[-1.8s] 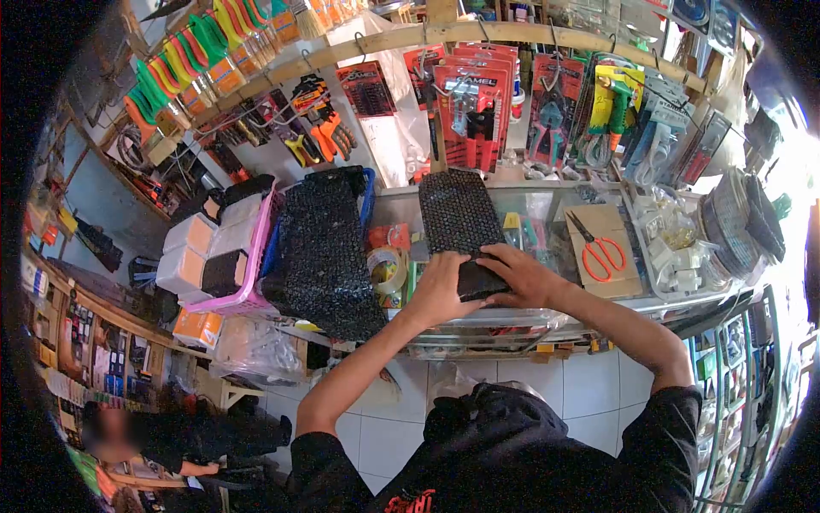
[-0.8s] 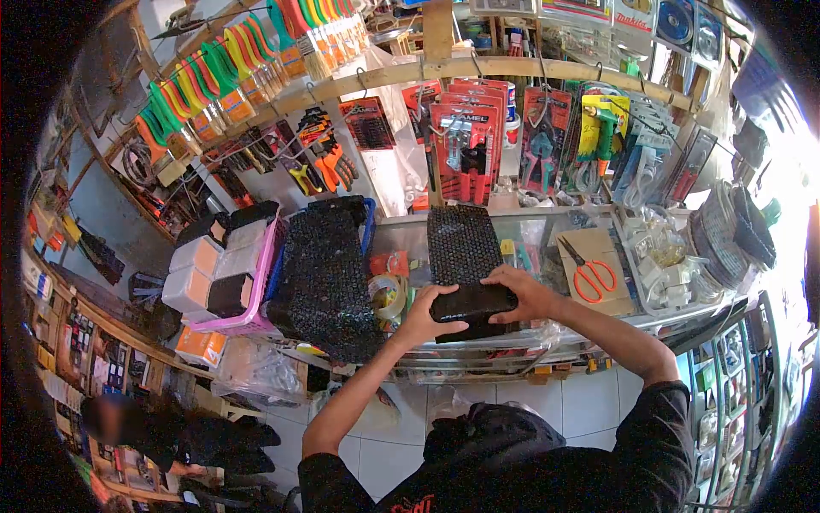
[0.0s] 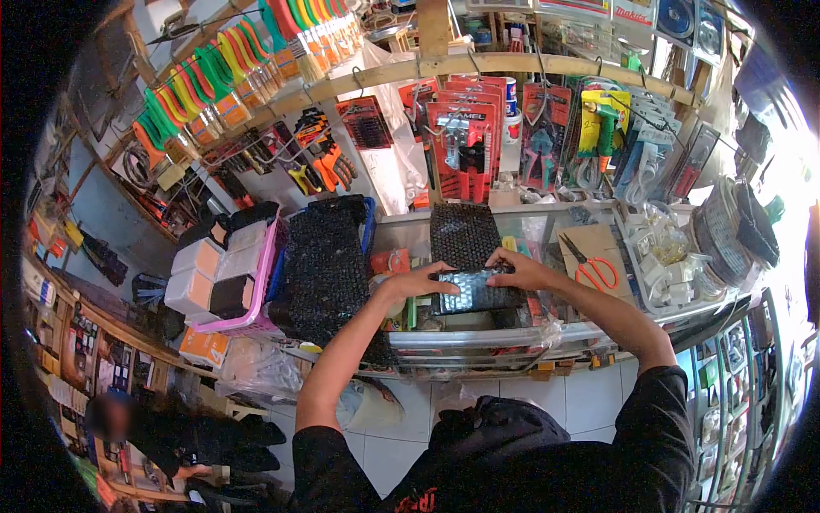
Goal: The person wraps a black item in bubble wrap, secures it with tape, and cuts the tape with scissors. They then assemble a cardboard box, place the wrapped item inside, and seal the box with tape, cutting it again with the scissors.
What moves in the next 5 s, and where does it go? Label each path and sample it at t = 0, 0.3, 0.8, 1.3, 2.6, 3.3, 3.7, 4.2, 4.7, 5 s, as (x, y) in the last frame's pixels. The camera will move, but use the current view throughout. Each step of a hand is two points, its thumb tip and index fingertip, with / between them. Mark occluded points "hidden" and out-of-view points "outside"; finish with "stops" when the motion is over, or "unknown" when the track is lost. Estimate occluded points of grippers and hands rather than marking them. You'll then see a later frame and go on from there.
black bubble wrap sheet: (469, 264) (470, 259) (470, 256) (464, 242) (464, 244) (466, 243) (466, 251) (457, 256) (452, 269) (458, 274)
left hand: (458, 292)/(457, 275) (459, 286)/(440, 269) (459, 284)/(443, 238) (476, 312)/(464, 260) (470, 274)/(471, 252) (466, 257)/(465, 251) (469, 249)/(458, 253) (465, 261)/(457, 262) (467, 267)/(459, 267) (469, 272)/(470, 267)
right hand: (488, 284)/(489, 268) (486, 277)/(491, 266) (486, 276)/(493, 267) (476, 306)/(474, 264) (469, 264)/(468, 250) (466, 250)/(478, 249) (468, 244)/(476, 250) (455, 298)/(457, 242) (455, 300)/(459, 251) (458, 304)/(461, 259)

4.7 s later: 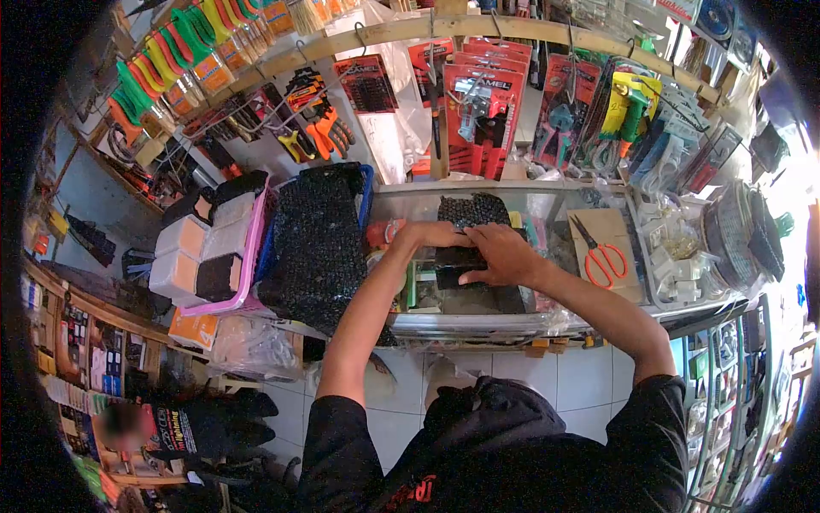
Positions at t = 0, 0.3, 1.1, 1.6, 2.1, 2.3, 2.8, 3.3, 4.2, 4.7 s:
black bubble wrap sheet: (461, 251) (467, 259) (488, 255) (488, 259) (491, 259) (493, 258) (488, 255) (487, 248) (486, 286) (492, 287)
left hand: (474, 245)/(464, 244) (477, 253)/(476, 246) (476, 278)/(463, 227) (479, 285)/(460, 230) (485, 285)/(465, 225) (486, 284)/(469, 225) (483, 282)/(477, 234) (505, 285)/(494, 240) (482, 315)/(477, 266) (483, 313)/(478, 276)
right hand: (463, 284)/(468, 230) (466, 290)/(470, 239) (464, 261)/(469, 240) (458, 255)/(473, 248) (462, 254)/(467, 243) (466, 245)/(461, 237) (483, 230)/(470, 213) (482, 230)/(478, 219) (501, 300)/(493, 284) (512, 300)/(501, 274)

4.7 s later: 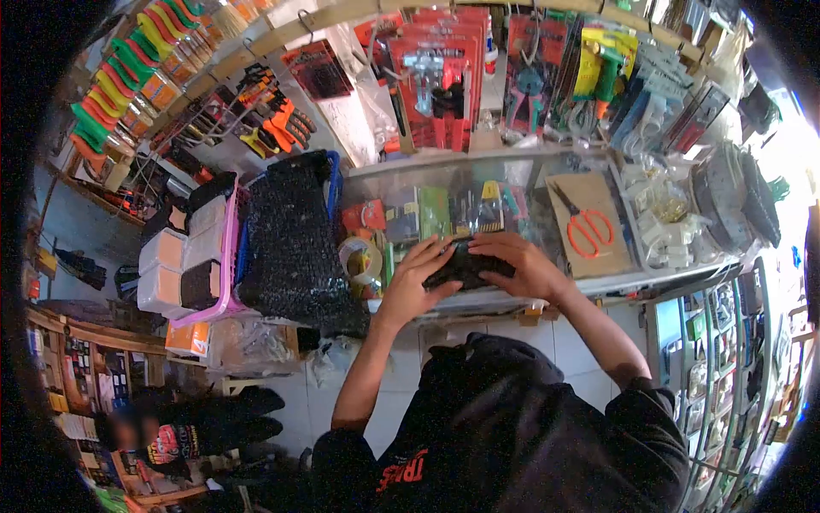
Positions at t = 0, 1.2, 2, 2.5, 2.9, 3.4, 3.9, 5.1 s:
black bubble wrap sheet: (466, 265) (464, 256) (466, 247) (457, 249) (459, 231) (464, 231) (457, 232) (447, 231)
left hand: (460, 292)/(451, 255) (438, 270)/(446, 256) (451, 292)/(451, 265) (443, 285)/(452, 269) (444, 266)/(449, 249) (451, 266)/(453, 247) (459, 275)/(456, 245) (452, 283)/(454, 250)
right hand: (488, 277)/(474, 252) (498, 279)/(482, 262) (481, 288)/(476, 272) (490, 283)/(478, 269) (478, 263)/(470, 242) (527, 270)/(540, 236) (557, 238)/(578, 213) (568, 230)/(582, 221)

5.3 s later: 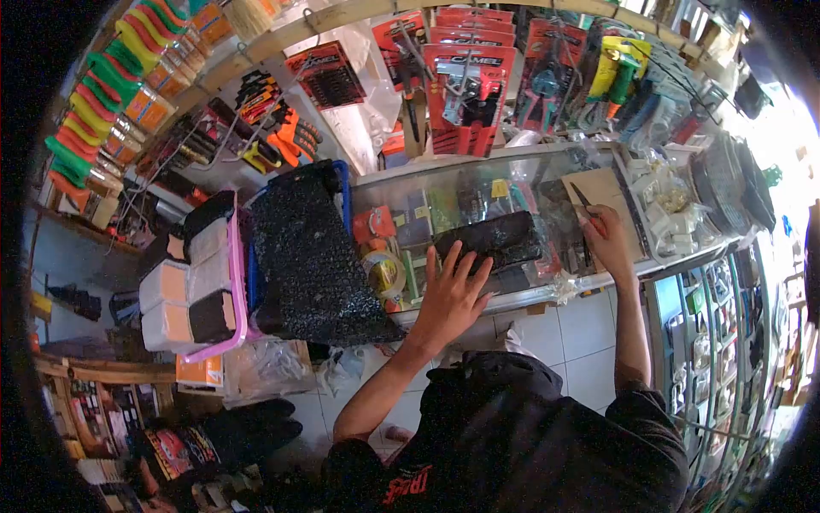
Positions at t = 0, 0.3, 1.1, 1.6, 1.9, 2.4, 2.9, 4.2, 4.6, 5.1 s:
roll of clear packing tape: (383, 274) (383, 274) (399, 266) (475, 307) (478, 305) (482, 307) (492, 313) (397, 354) (393, 353) (371, 371)
left hand: (489, 296)/(490, 262) (472, 280)/(464, 246) (425, 295)/(359, 264) (481, 353)/(403, 307) (479, 349)/(405, 298) (480, 354)/(443, 289) (478, 358)/(483, 350) (398, 385)/(387, 376) (399, 385)/(390, 388) (370, 397)/(343, 403)
right hand: (583, 222)/(589, 210) (577, 229)/(580, 210) (584, 247)/(581, 235) (489, 364)/(483, 328) (490, 355)/(485, 324) (505, 354)/(499, 341) (515, 364)/(506, 325) (409, 404)/(404, 382) (403, 401)/(398, 382) (391, 414)/(381, 391)

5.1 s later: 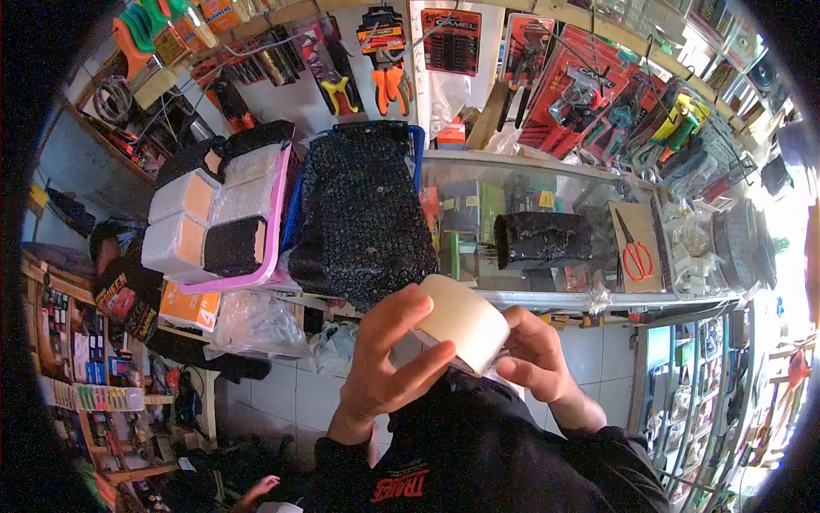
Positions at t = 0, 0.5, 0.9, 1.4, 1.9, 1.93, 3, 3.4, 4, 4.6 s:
roll of clear packing tape: (457, 324) (433, 327) (442, 324) (451, 317) (432, 318) (431, 319) (429, 341) (432, 339) (467, 308) (470, 296)
left hand: (451, 354)/(460, 344) (428, 362)/(434, 365) (442, 356)/(451, 363) (448, 356)/(461, 360) (426, 355)/(436, 365) (425, 356)/(436, 367) (417, 384)/(403, 325) (435, 380)/(406, 309) (473, 365)/(446, 267) (472, 341)/(442, 259)
right hand: (498, 366)/(485, 340) (477, 374)/(459, 345) (484, 375)/(471, 343) (495, 370)/(479, 337) (478, 373)/(454, 343) (477, 374)/(453, 344) (461, 364)/(444, 324) (463, 323)/(461, 326) (509, 288)/(507, 284) (515, 262)/(507, 242)

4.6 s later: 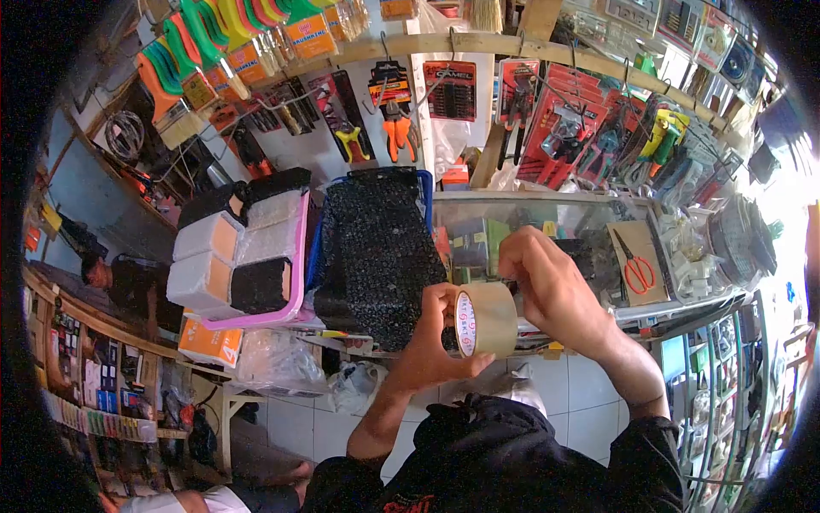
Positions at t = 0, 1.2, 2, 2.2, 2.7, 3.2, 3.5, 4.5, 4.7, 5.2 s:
roll of clear packing tape: (484, 321) (495, 350) (491, 289) stops
strip of clear tape: (511, 285) (537, 263) (628, 288) (614, 325) (586, 326) (538, 330) (520, 338) (539, 343) (552, 340) (578, 322)
left hand: (489, 356)/(458, 288) (504, 375)/(495, 312) (539, 305)/(521, 273) (605, 332)/(599, 321) (570, 333)/(567, 333) (531, 335)/(529, 333) (511, 336)/(510, 333) (525, 348)/(524, 332) (536, 343)/(533, 337) (564, 320)/(559, 315)
right hand: (521, 282)/(512, 265) (540, 256)/(551, 238) (619, 309)/(632, 254) (616, 341)/(620, 284) (599, 330)/(608, 277) (543, 340)/(549, 316) (526, 349)/(533, 329) (548, 357)/(557, 341) (566, 351)/(572, 335) (596, 324)/(599, 308)

